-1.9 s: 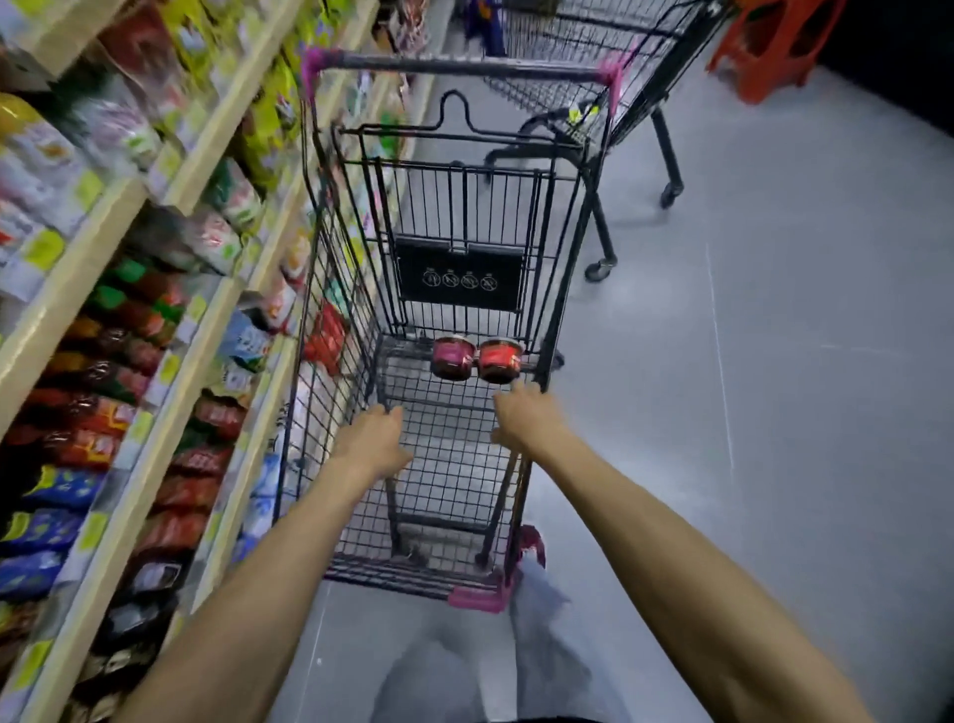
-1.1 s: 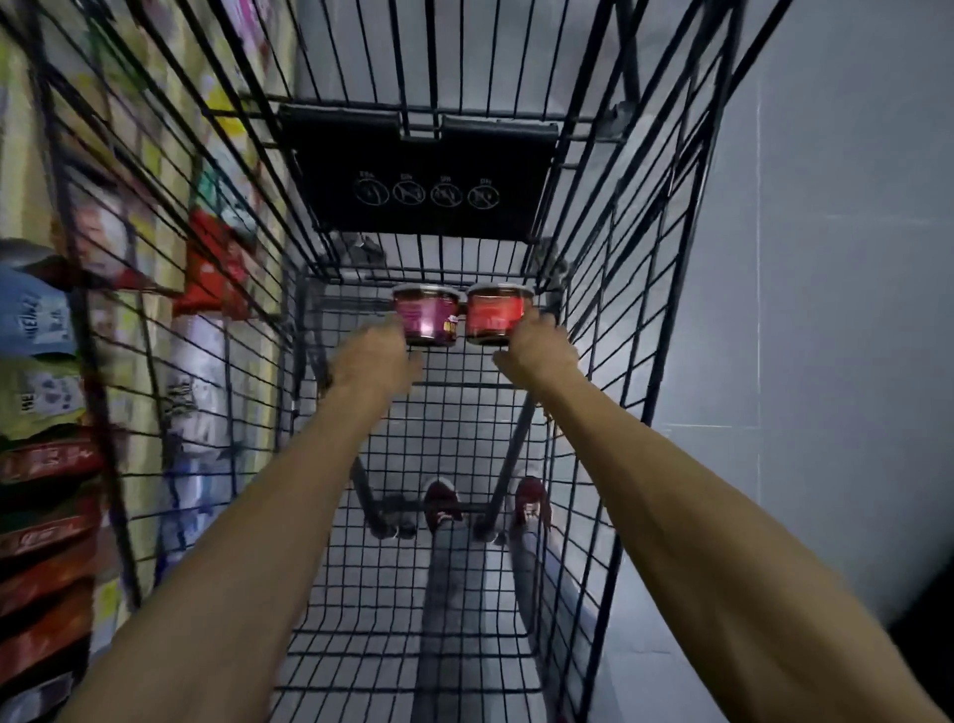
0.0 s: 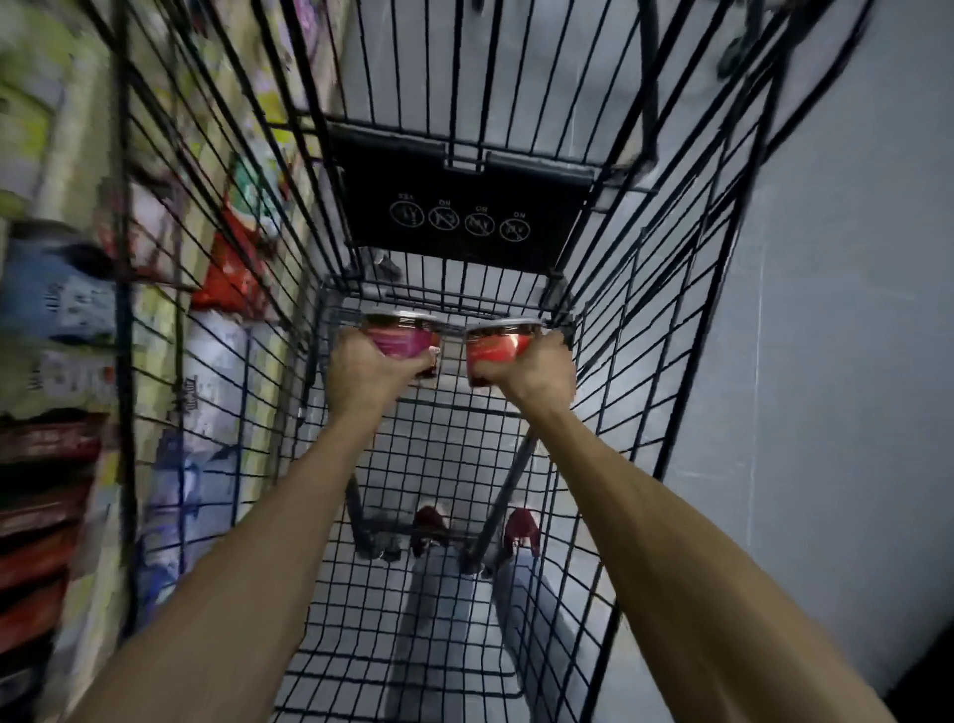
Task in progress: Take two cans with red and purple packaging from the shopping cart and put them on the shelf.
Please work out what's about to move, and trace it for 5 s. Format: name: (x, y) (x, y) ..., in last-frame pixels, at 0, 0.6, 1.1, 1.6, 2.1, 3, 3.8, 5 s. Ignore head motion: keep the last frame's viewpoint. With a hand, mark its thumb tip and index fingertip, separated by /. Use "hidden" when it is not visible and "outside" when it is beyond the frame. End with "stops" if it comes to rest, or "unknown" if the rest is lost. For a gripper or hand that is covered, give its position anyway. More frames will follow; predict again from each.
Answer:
purple-label jar: (401, 343) outside hidden hidden hidden hidden hidden hidden
red-label jar: (502, 350) (340, 367) hidden hidden hidden hidden hidden hidden
left hand: (437, 351)/(384, 348) (152, 507)/outside unknown
right hand: (456, 361)/(522, 357) (200, 589)/(428, 277) unknown

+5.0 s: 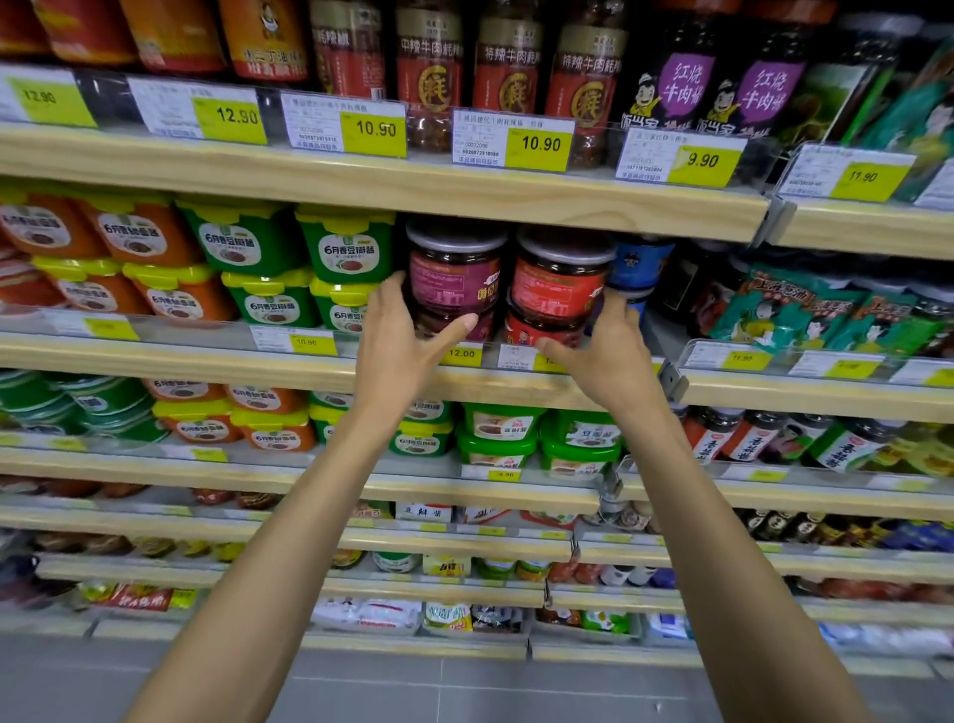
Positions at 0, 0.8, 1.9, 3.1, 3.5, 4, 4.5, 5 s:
left hand: (473, 315)/(406, 274) (113, 584)/(61, 506) outside outside outside outside outside outside
right hand: (538, 343)/(597, 298) (315, 513)/(354, 428) outside outside outside outside outside outside

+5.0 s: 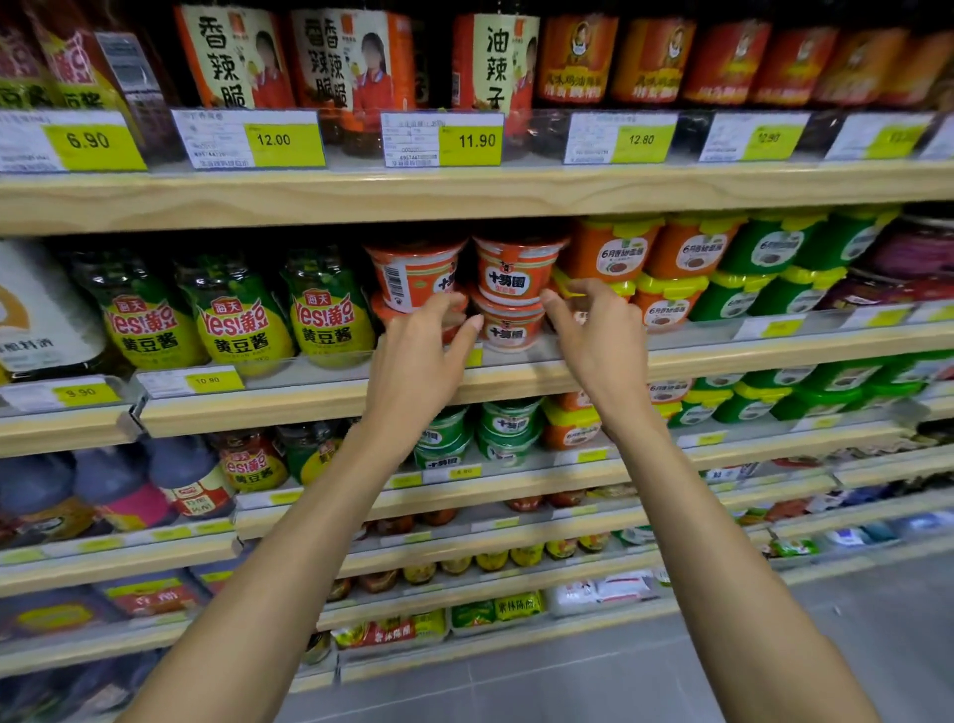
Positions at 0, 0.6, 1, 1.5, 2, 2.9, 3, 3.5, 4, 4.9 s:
left hand: (477, 313)/(461, 292) (510, 284)/(480, 264) (499, 306)/(479, 279) (510, 305)/(495, 296) (509, 317)/(489, 296) (593, 266)/(573, 261) (594, 264)/(575, 256) (581, 270)/(571, 265) (586, 302)/(564, 275) (605, 310)/(586, 280)
right hand: (549, 284)/(568, 283) (531, 274)/(547, 264) (545, 298)/(551, 283) (531, 309)/(532, 300) (539, 317)/(543, 294) (640, 261)/(636, 262) (639, 260)/(637, 258) (634, 264)/(632, 262) (623, 288)/(619, 291) (634, 303)/(635, 286)

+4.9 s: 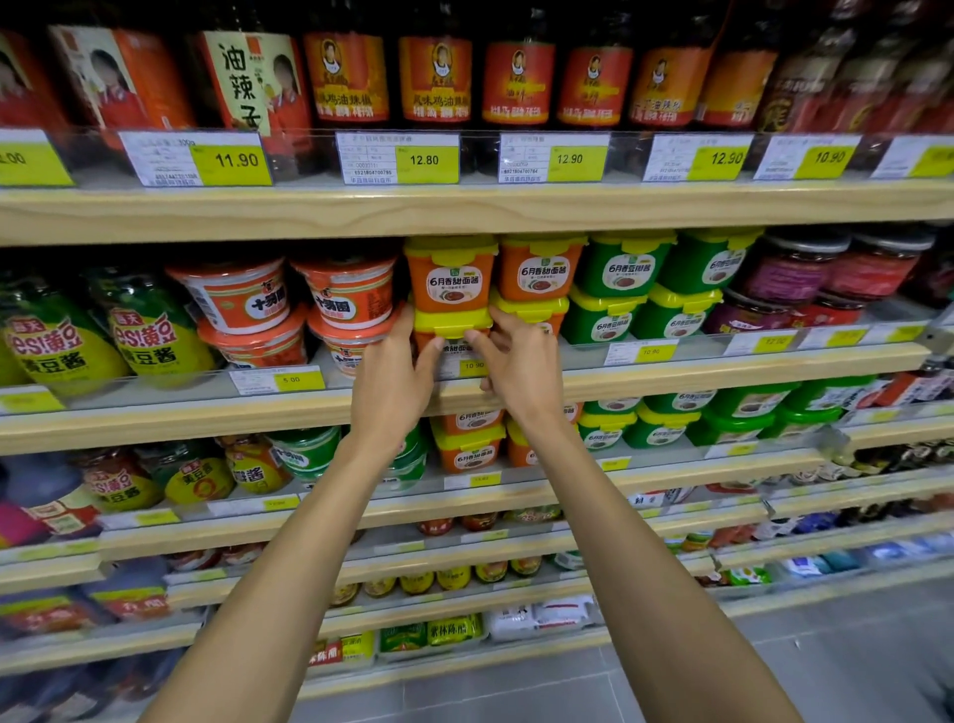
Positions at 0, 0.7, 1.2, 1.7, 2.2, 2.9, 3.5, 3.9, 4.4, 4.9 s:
left hand: (440, 333)/(426, 301) (525, 294)/(509, 280) (516, 314)/(504, 273) (512, 309)/(500, 285) (524, 314)/(504, 290) (526, 324)/(495, 305) (615, 296)/(586, 268) (611, 283)/(587, 280) (603, 290)/(585, 283) (606, 309)/(583, 284)
right hand: (470, 326)/(482, 308) (558, 280)/(564, 279) (559, 278)/(560, 281) (565, 300)/(571, 317) (551, 308)/(555, 314) (583, 310)/(577, 315) (644, 282)/(642, 279) (638, 280)/(637, 280) (647, 285)/(639, 287) (632, 305)/(632, 290)

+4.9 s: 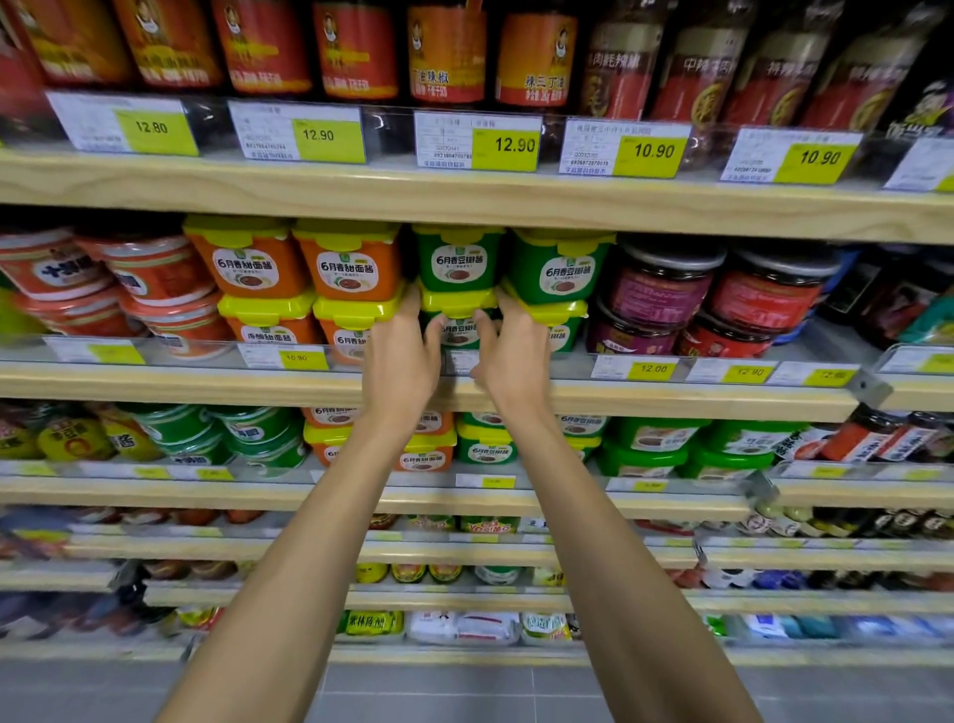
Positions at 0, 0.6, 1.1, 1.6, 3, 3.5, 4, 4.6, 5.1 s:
left hand: (439, 311)/(422, 282) (433, 312)/(420, 306) (433, 325)/(420, 308) (542, 295)/(514, 268) (531, 314)/(512, 298) (530, 317)/(512, 318) (606, 327)/(588, 313) (654, 306)/(620, 289) (636, 304)/(613, 277)
right hand: (476, 309)/(486, 293) (478, 314)/(495, 296) (528, 311)/(546, 302) (586, 294)/(598, 278) (578, 299)/(582, 293) (567, 322)/(588, 305) (699, 308)/(708, 311) (682, 311)/(683, 292) (673, 312)/(672, 322)

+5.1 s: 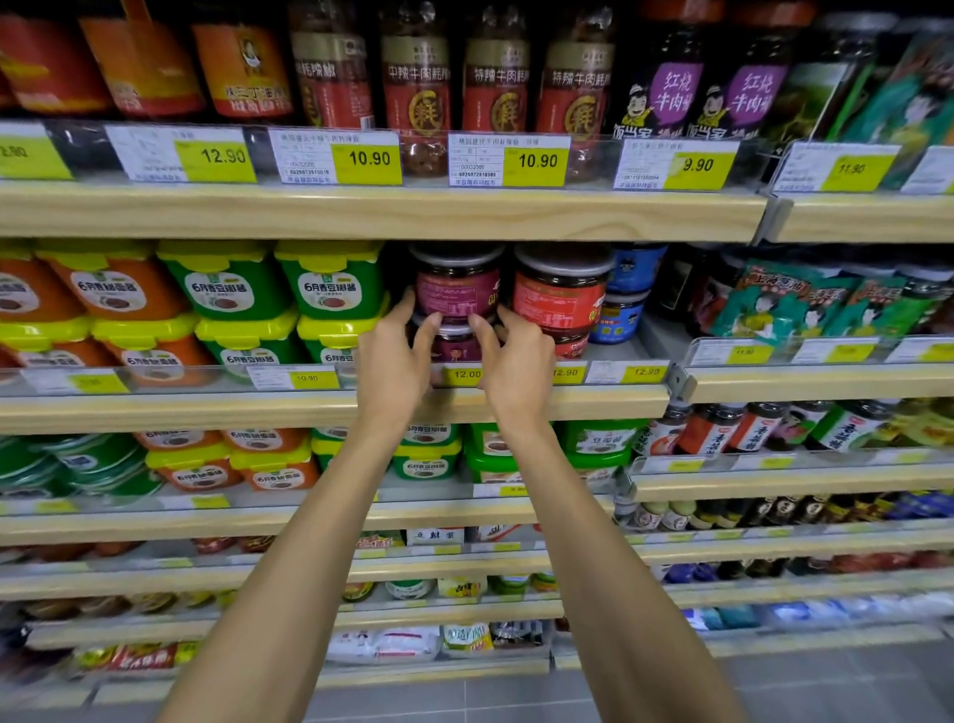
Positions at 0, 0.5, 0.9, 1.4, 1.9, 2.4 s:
left hand: (433, 309)/(418, 282) (438, 325)/(418, 297) (422, 328)/(416, 317) (545, 323)/(505, 285) (542, 313)/(518, 286) (542, 321)/(510, 295)
right hand: (476, 315)/(484, 325) (466, 317)/(479, 306) (501, 329)/(514, 322) (579, 314)/(603, 296) (570, 311)/(577, 304) (566, 327)/(580, 312)

